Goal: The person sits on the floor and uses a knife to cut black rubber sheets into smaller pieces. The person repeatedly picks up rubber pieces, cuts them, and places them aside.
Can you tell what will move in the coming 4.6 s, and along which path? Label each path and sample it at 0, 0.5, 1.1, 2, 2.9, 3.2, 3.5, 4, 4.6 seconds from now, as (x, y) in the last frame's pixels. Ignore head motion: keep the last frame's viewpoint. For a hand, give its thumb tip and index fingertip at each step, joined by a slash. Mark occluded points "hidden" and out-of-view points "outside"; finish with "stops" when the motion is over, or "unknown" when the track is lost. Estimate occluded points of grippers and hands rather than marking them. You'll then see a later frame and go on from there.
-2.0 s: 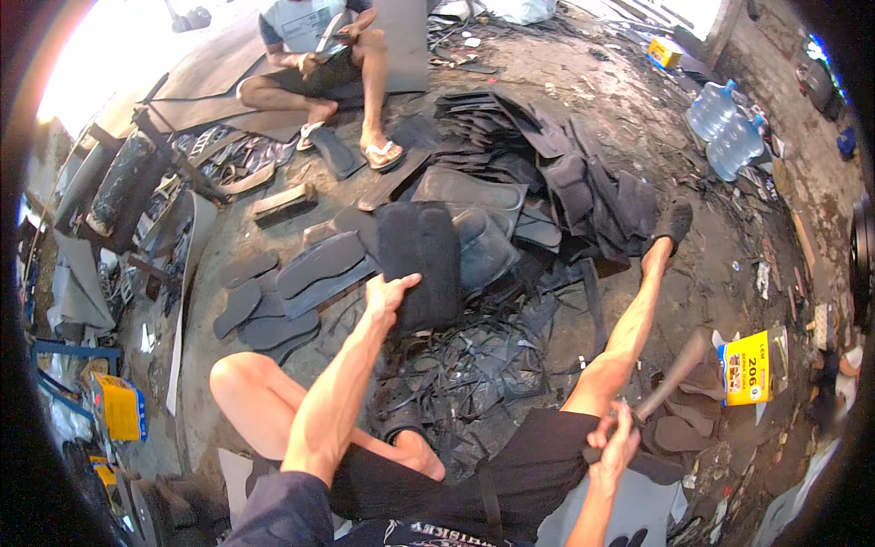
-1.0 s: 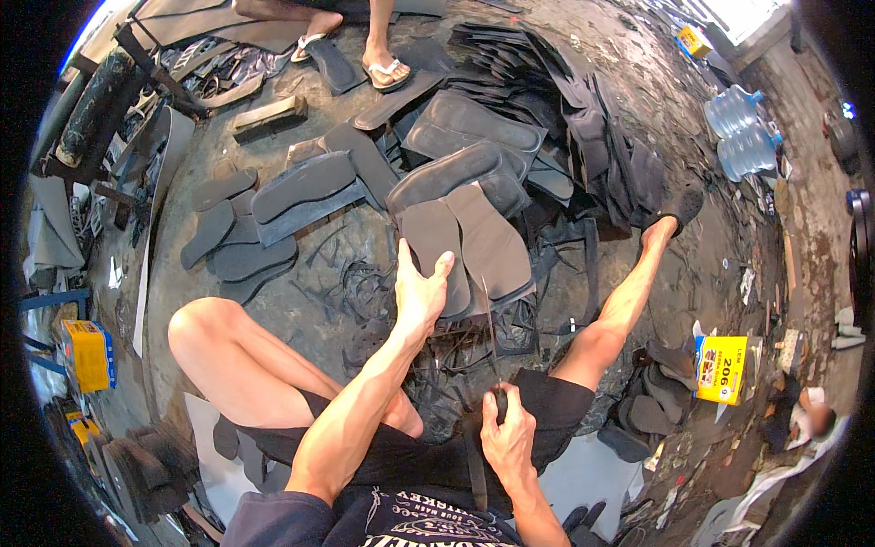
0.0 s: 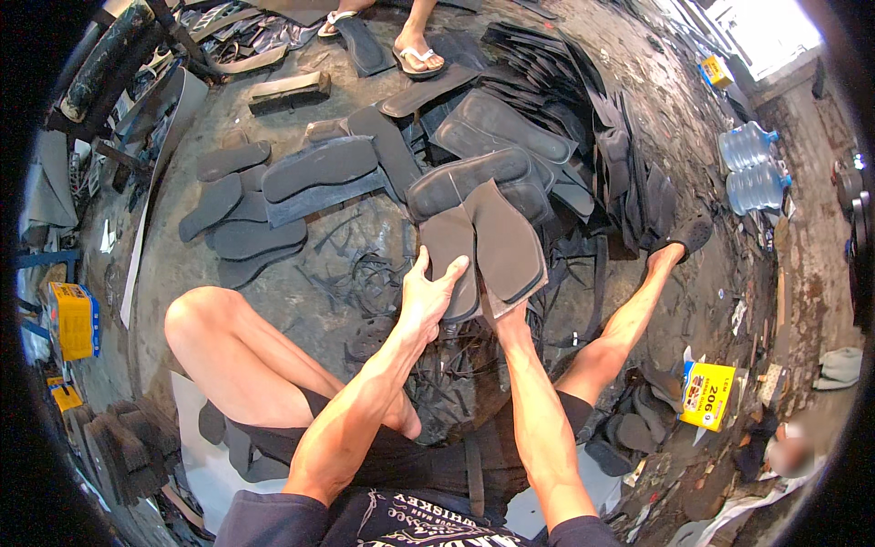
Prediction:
long knife with black handle: (477, 246) (476, 215) (464, 294) (456, 293) (325, 317) (286, 257) (420, 236) (449, 397) (432, 403)
black rubber sole piece: (450, 260) (467, 310) (413, 415) (276, 309) (290, 329) (301, 337) (376, 342) (407, 435) (420, 465)
black rubber sole piece: (509, 249) (531, 308) (546, 386) stops
left hand: (467, 260)/(425, 249) (474, 318)/(443, 282) (434, 357)/(427, 350) (309, 325)/(309, 308) (312, 384)/(314, 366) (321, 397)/(321, 371) (403, 429)/(404, 411) (412, 368)/(433, 375) (467, 449)/(479, 426)
right hand: (484, 276)/(488, 259) (469, 265)/(459, 283) (479, 399)/(470, 383) (496, 378)/(463, 391) (383, 377)/(393, 383) (345, 310)/(357, 313) (438, 314)/(403, 331) (470, 446)/(474, 423) (507, 431)/(514, 424)

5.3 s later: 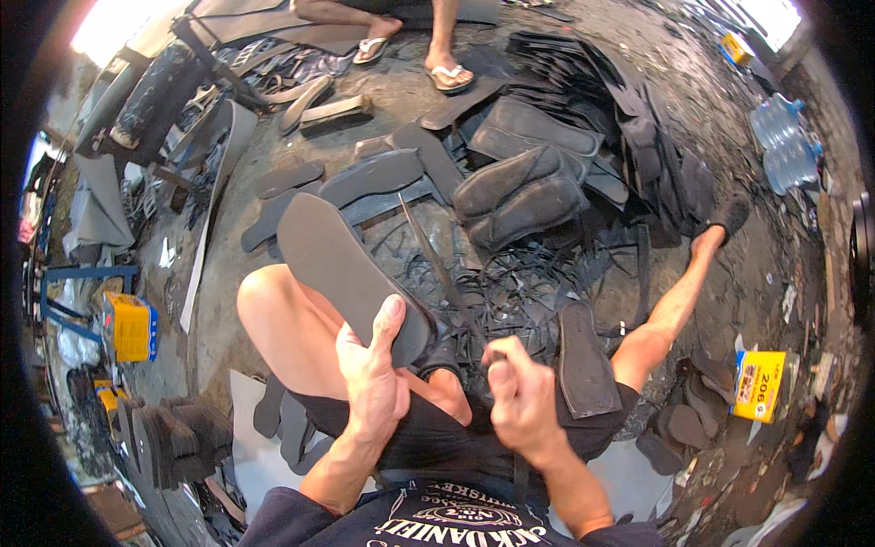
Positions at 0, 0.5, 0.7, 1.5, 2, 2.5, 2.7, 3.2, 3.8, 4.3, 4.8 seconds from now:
long knife with black handle: (446, 280) (425, 348) (377, 325) (679, 423) (536, 266) (608, 305) (583, 290) (511, 383) (604, 246) (519, 355) (537, 363)
black rubber sole piece: (353, 278) (351, 291) (348, 299) (702, 402) stops
black rubber sole piece: (585, 360) (585, 360) (585, 360) (596, 358) (530, 289) (459, 299) (457, 288) (521, 296) (550, 337) (522, 348) (508, 357)
left hand: (385, 298)/(385, 293) (377, 329)/(380, 309) (376, 345)/(365, 317) (580, 364)/(563, 355) (512, 313)/(519, 298) (474, 341)/(438, 293) (466, 311)/(440, 290) (485, 288)/(485, 280) (517, 368)/(513, 347) (501, 271)/(502, 276) (526, 352)/(512, 316)
right hand: (489, 359)/(488, 359) (465, 393)/(471, 382) (427, 373)/(438, 372) (664, 418)/(647, 412) (514, 328)/(512, 319) (577, 320)/(565, 323) (585, 324)/(545, 336) (553, 423)/(545, 423) (574, 327)/(551, 322) (535, 408)/(529, 401) (593, 395)/(572, 399)

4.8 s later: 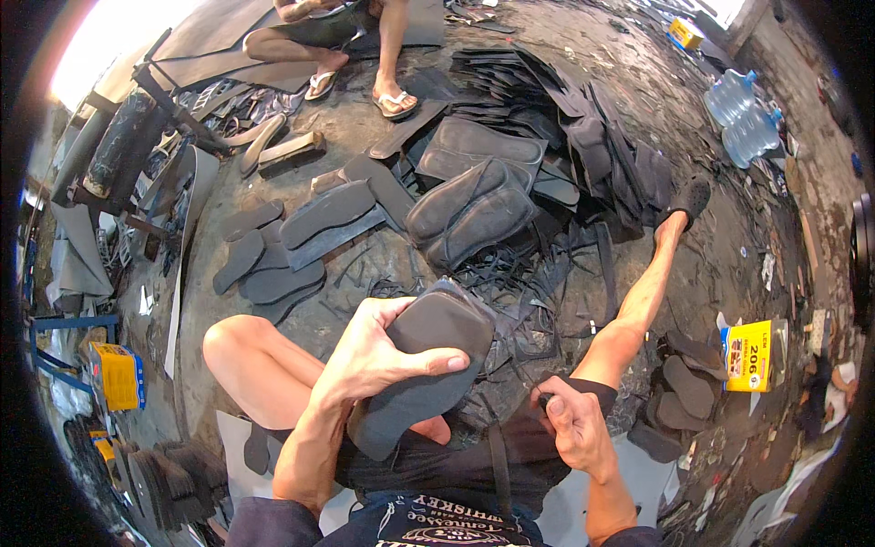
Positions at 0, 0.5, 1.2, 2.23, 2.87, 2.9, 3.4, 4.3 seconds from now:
long knife with black handle: (494, 373) (513, 378) (482, 291) (331, 307) (452, 350) (478, 375) (442, 394) hidden
black rubber sole piece: (421, 366) (468, 422) (284, 292) (304, 339) (407, 417) (406, 419) (414, 453) (305, 317)
left hand: (467, 363)/(455, 330) (501, 442)/(496, 398) (317, 306)/(316, 299) (337, 388)/(336, 371) (396, 358)/(415, 354) (399, 357)/(420, 354) (426, 401)/(445, 409) (347, 333)/(334, 319)
right hand: (550, 397)/(536, 403) (529, 387)/(531, 400) (519, 344)/(493, 379) (342, 310)/(350, 315) (468, 427)/(472, 416) (483, 417)/(482, 413) (499, 428)/(511, 415) (461, 364)/(462, 367)

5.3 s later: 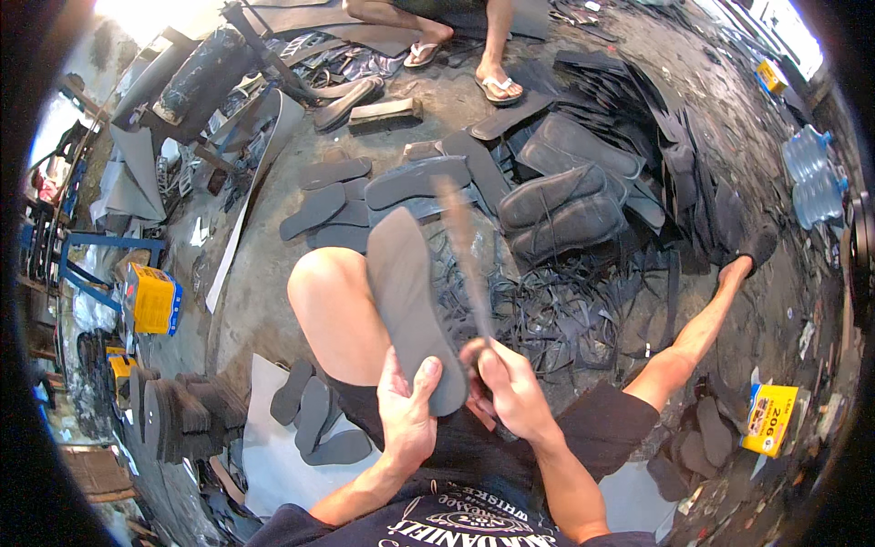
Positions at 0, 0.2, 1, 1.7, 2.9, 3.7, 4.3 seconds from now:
long knife with black handle: (472, 280) (615, 297) hidden hidden (470, 240) (501, 251) (472, 227)
black rubber sole piece: (414, 309) (544, 307) hidden hidden (712, 426) stops
rectangular sharpening stone: (384, 115) (384, 115) (384, 115) (396, 143) (470, 261) (464, 264) (472, 258)
left hand: (428, 358)/(416, 332) (494, 368)/(495, 345) (358, 147)/(362, 106) (389, 183)/(362, 160) (468, 312)/(437, 280) (469, 312)/(438, 283) (474, 308)/(443, 278)
right hand: (465, 364)/(463, 360) (565, 372)/(571, 360) (702, 446)/(688, 456) (667, 322)/(686, 304) (495, 279)/(487, 255) (527, 290)/(521, 270) (499, 262)/(493, 240)

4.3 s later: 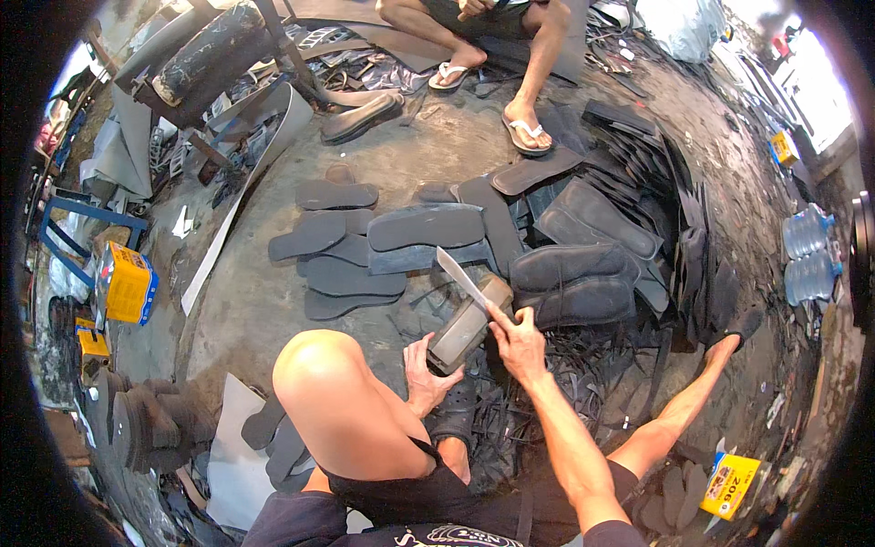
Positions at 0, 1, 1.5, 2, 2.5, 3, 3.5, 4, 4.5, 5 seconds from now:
long knife with black handle: (472, 287) (456, 297) (609, 348) (570, 378) (574, 377) (627, 374) (498, 439) (501, 441) (457, 373) (574, 336)
rectangular sharpening stone: (469, 324) (467, 325) (457, 303) (415, 144) stops
black sole on wide rubber backing: (427, 234) (427, 234) (427, 234) (427, 234) (433, 232) (457, 139) (433, 347) (442, 347) (439, 366) (496, 407)
left hand: (461, 367)/(433, 334) (457, 368)/(431, 335) (450, 354)/(414, 316) (417, 175)/(382, 154) (388, 257)/(403, 239) (440, 268)/(427, 224) (441, 371)/(432, 351) (454, 381)/(442, 358) (449, 402)/(446, 392) (505, 463)/(497, 436)
right hand: (494, 327)/(491, 304) (485, 337)/(483, 315) (599, 398)/(608, 378) (565, 428)/(579, 411) (564, 425)/(571, 419) (590, 417)/(584, 403) (523, 488)/(523, 472) (517, 481)/(524, 463) (488, 423)/(493, 436) (519, 402)/(520, 385)

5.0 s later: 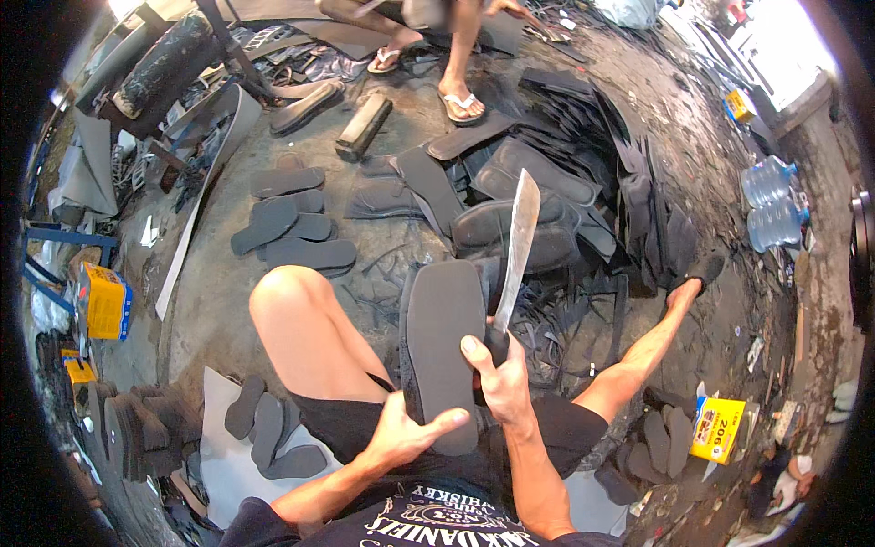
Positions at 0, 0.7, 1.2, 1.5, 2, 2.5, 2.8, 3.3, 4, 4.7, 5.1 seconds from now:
long knife with black handle: (513, 273) (499, 298) (474, 322) (458, 336) (431, 360) (404, 320) (399, 297) (509, 337) (483, 395) (622, 431) (669, 437)
black sole on wide rubber backing: (446, 349) (448, 395) (425, 392) (460, 449) (358, 288) (362, 304) (370, 320) (447, 392) (428, 440) (438, 456) (562, 361)
left hand: (459, 402)/(452, 378) (489, 359)/(483, 344) (482, 399)/(477, 367) (514, 460)/(497, 425) (379, 316)/(384, 305) (386, 353)/(382, 342) (386, 372)/(386, 355) (421, 369)/(434, 351) (465, 404)/(472, 407) (513, 458)/(519, 441) (446, 298)/(441, 284)
right hand: (465, 339)/(468, 327) (518, 376)/(510, 377) (553, 419)/(545, 422) (530, 394)/(522, 401) (460, 403)/(463, 396) (450, 380)/(453, 385) (412, 316)/(418, 320) (468, 421)/(473, 403) (525, 436)/(536, 416) (521, 399)/(521, 397) (629, 441)/(620, 440)

